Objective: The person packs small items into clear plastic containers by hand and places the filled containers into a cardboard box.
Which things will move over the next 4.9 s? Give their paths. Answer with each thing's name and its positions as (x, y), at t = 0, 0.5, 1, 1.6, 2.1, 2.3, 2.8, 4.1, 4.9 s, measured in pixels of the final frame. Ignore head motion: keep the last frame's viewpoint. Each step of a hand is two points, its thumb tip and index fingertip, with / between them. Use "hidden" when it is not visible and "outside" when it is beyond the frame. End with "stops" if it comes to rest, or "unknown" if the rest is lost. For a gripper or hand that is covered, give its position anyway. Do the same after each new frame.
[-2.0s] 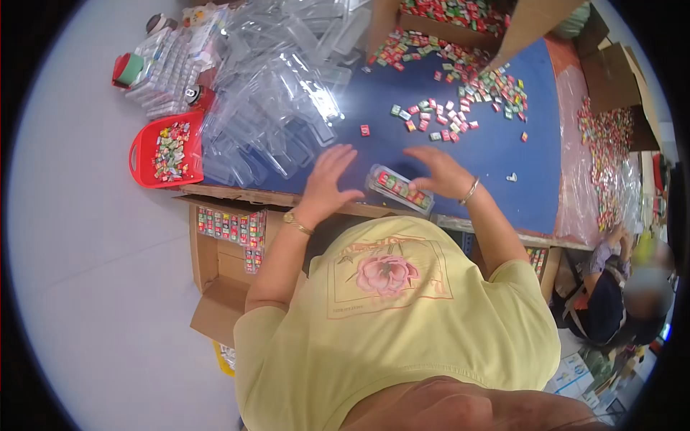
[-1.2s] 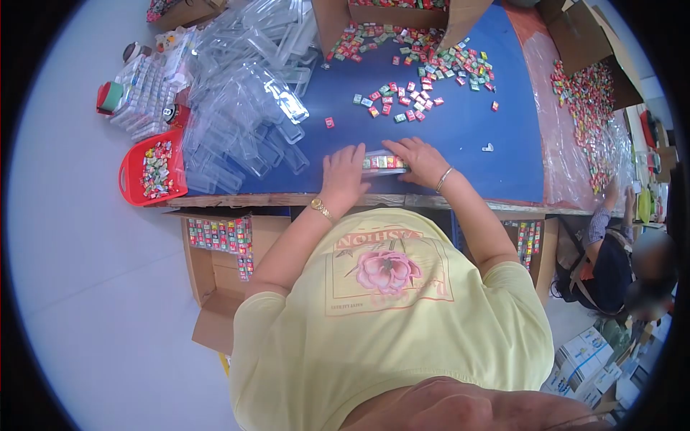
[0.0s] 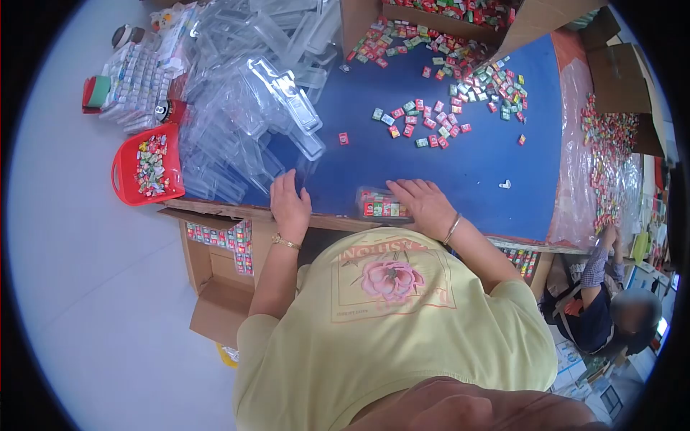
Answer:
clear plastic tray: (303, 170) (325, 143) (362, 149) (393, 167) stops
left hand: (302, 191)/(292, 169) (309, 167)/(310, 148) (338, 172)/(343, 150) (372, 171)/(379, 160) (399, 140)/(404, 126) (403, 140)/(410, 127) (387, 133)/(394, 118) (387, 135)/(391, 118) (393, 146)/(400, 127)
right hand: (403, 226)/(391, 183) (414, 171)/(414, 158) (420, 162)/(420, 150) (422, 173)/(415, 164) (422, 135)/(426, 132) (421, 139)/(424, 133) (438, 153)/(437, 141) (445, 138)/(445, 132) (417, 147)/(412, 130)

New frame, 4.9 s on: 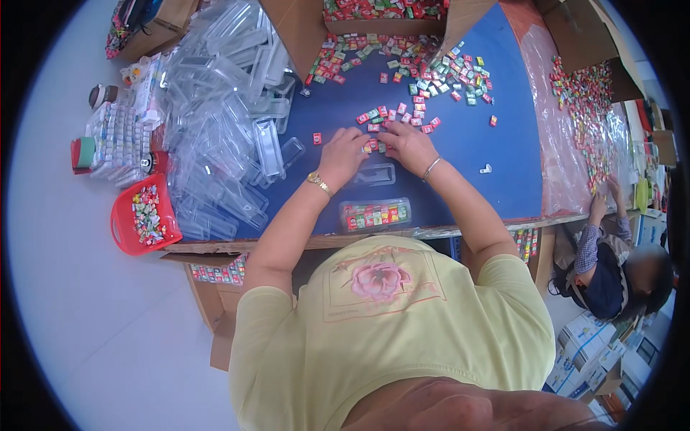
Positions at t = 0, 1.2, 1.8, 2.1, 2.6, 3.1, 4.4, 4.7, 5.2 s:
clear plastic container with colorful candies: (375, 214) (375, 214) (375, 214) (373, 220) (371, 212) (376, 213) (229, 291) (234, 283) (236, 288)
clear plastic tray: (369, 175) (363, 179) (365, 198) (369, 219) (371, 214) (374, 217) (227, 293) (232, 286) (235, 290)
row of small wrapped candies: (373, 144) (364, 178) (366, 199) (369, 223) (371, 217) hidden (226, 294) (231, 286) (235, 290)
left hand: (364, 157)/(367, 138) (344, 190)/(347, 171) (347, 210)/(344, 188) (355, 239)/(355, 211) (356, 227)/(358, 197) (364, 217)/(363, 189) (237, 299)/(234, 297) (241, 290)/(236, 287) (241, 286)/(239, 281)
right hand: (389, 152)/(380, 137) (386, 177)/(384, 169) (396, 205)/(386, 187) (397, 231)/(385, 209) (383, 213)/(376, 201) (381, 206)/(377, 197) (307, 234)/(294, 229) (302, 230)/(290, 226) (298, 226)/(289, 224)

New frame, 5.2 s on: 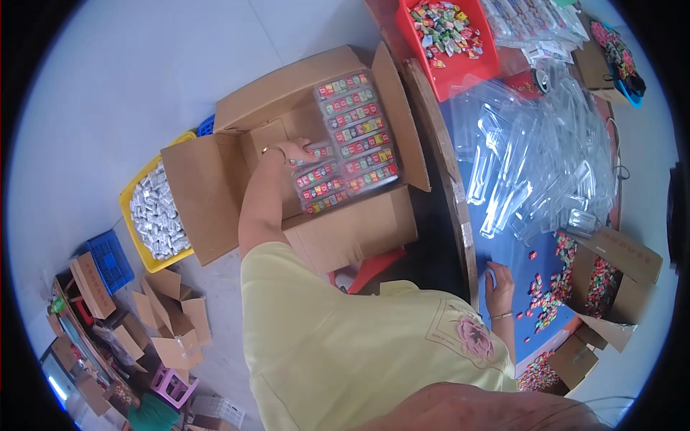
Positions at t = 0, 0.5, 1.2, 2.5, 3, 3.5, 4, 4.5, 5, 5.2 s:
clear plastic tray: hidden hidden (499, 225) (500, 311) stops
left hand: (314, 160)/(312, 149) (321, 154)/(312, 142) (490, 224)/(507, 209) (535, 291)/(547, 284) (540, 280)/(554, 272) (526, 293)/(541, 288) (508, 302)/(518, 302) (511, 299)/(520, 296) (523, 295)/(533, 292) (511, 300)/(522, 298)
right hand: (490, 273)/(490, 264) (495, 262)/(497, 256) (505, 260)/(505, 258) (540, 291)/(550, 287) (548, 280)/(558, 276) (536, 307)/(548, 303) (513, 316)/(520, 315) (514, 309)/(519, 310) (520, 303)/(525, 297) (520, 305)/(525, 300)

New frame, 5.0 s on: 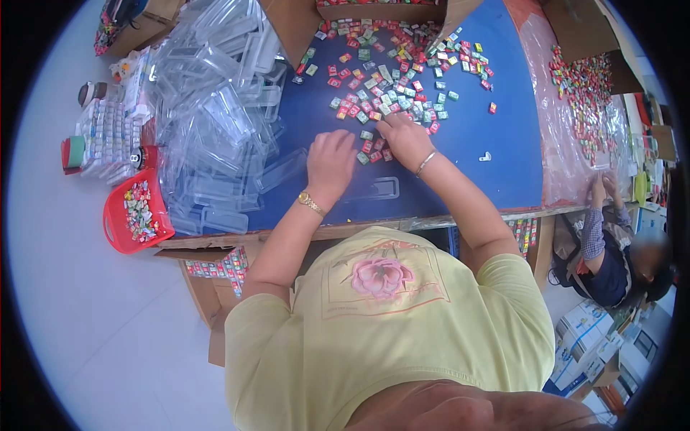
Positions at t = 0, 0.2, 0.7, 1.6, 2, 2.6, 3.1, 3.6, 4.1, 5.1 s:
row of small wrapped candies: hidden hidden hidden (375, 158) (374, 159) (371, 158) (375, 160) (382, 161) (376, 162) (361, 163)
left hand: (354, 152)/(353, 136) (366, 164)/(369, 145) (368, 158)/(370, 145) (371, 146)/(371, 135) (349, 160)/(349, 151) (361, 168)/(363, 149) (365, 172)/(368, 153) (372, 173)/(377, 152) (344, 177)/(346, 158) (356, 172)/(359, 153)
right hand: (387, 139)/(381, 130) (391, 141)/(383, 132) (382, 164)/(377, 156) (389, 160)/(392, 148) (390, 145)/(393, 141) (387, 166)/(380, 151) (389, 168)/(387, 154) (399, 163)/(400, 148) (413, 172)/(412, 159) (371, 168)/(367, 155)

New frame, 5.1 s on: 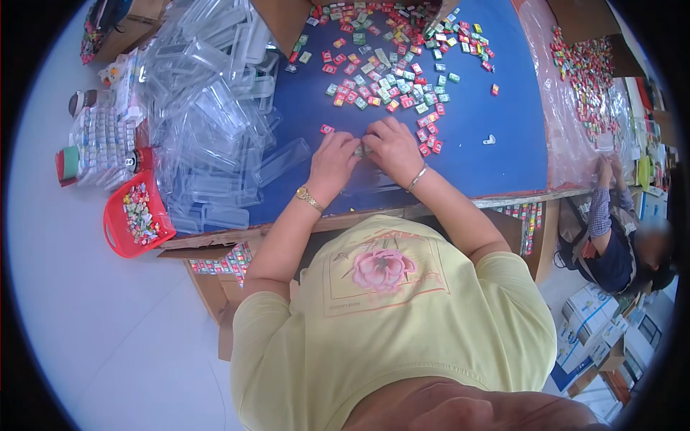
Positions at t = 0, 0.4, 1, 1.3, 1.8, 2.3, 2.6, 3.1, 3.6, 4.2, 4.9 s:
clear plastic tray: (371, 182) (371, 182) (371, 182) (371, 182) (371, 182) (371, 182) (371, 182) (371, 182) (371, 182) (370, 183) (383, 169)
row of small wrapped candies: (361, 151) (388, 148) (378, 149) (372, 151) (365, 151) (368, 151) (369, 146) (371, 149) (370, 152) (370, 181) (383, 170)
left hand: (357, 160)/(359, 141) (382, 158)/(384, 138) (368, 163)/(370, 142) (350, 166)/(350, 141) (354, 160)/(355, 146) (356, 164)/(358, 141) (358, 162)/(362, 142) (356, 159)/(358, 146) (357, 161)/(361, 147) (353, 201)/(353, 187) (374, 190)/(381, 170)
right hand: (372, 155)/(367, 142) (403, 156)/(400, 139) (393, 160)/(388, 141) (404, 158)/(398, 135) (376, 157)/(370, 141) (402, 160)/(397, 137) (388, 158)/(380, 138) (386, 155)/(383, 132) (383, 158)/(375, 141) (390, 182)/(386, 174) (393, 174)/(391, 169)

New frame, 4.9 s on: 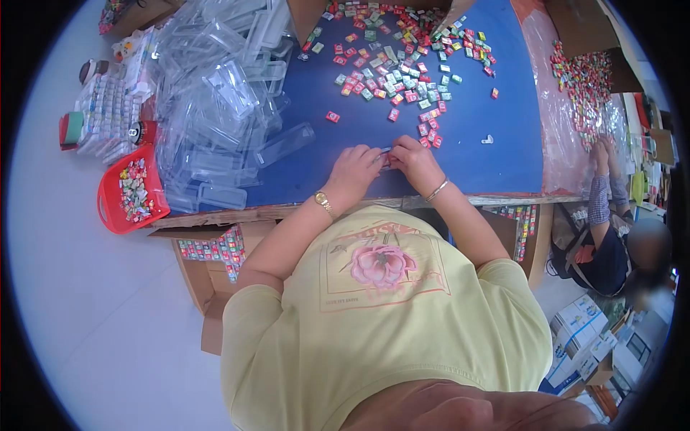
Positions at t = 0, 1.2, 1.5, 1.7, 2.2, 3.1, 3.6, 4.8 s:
clear plastic tray: (384, 159) (371, 188) stops
clear plastic tray: (286, 143) (348, 156) (374, 156) stops
row of small wrapped candies: (384, 161) (371, 188) stops
left hand: (374, 178)/(383, 158) (344, 170)/(348, 163) (367, 129)/(361, 115) (370, 124)/(369, 112) (364, 103)/(368, 92) (362, 133)/(365, 119) (365, 125)/(369, 114) (355, 133)/(359, 111)
right hand: (394, 164)/(392, 158) (343, 123)/(336, 112) (391, 121)/(394, 106) (395, 118)/(395, 105) (392, 99)/(390, 91) (383, 127)/(385, 117) (377, 127)/(381, 115) (399, 105)/(397, 96)

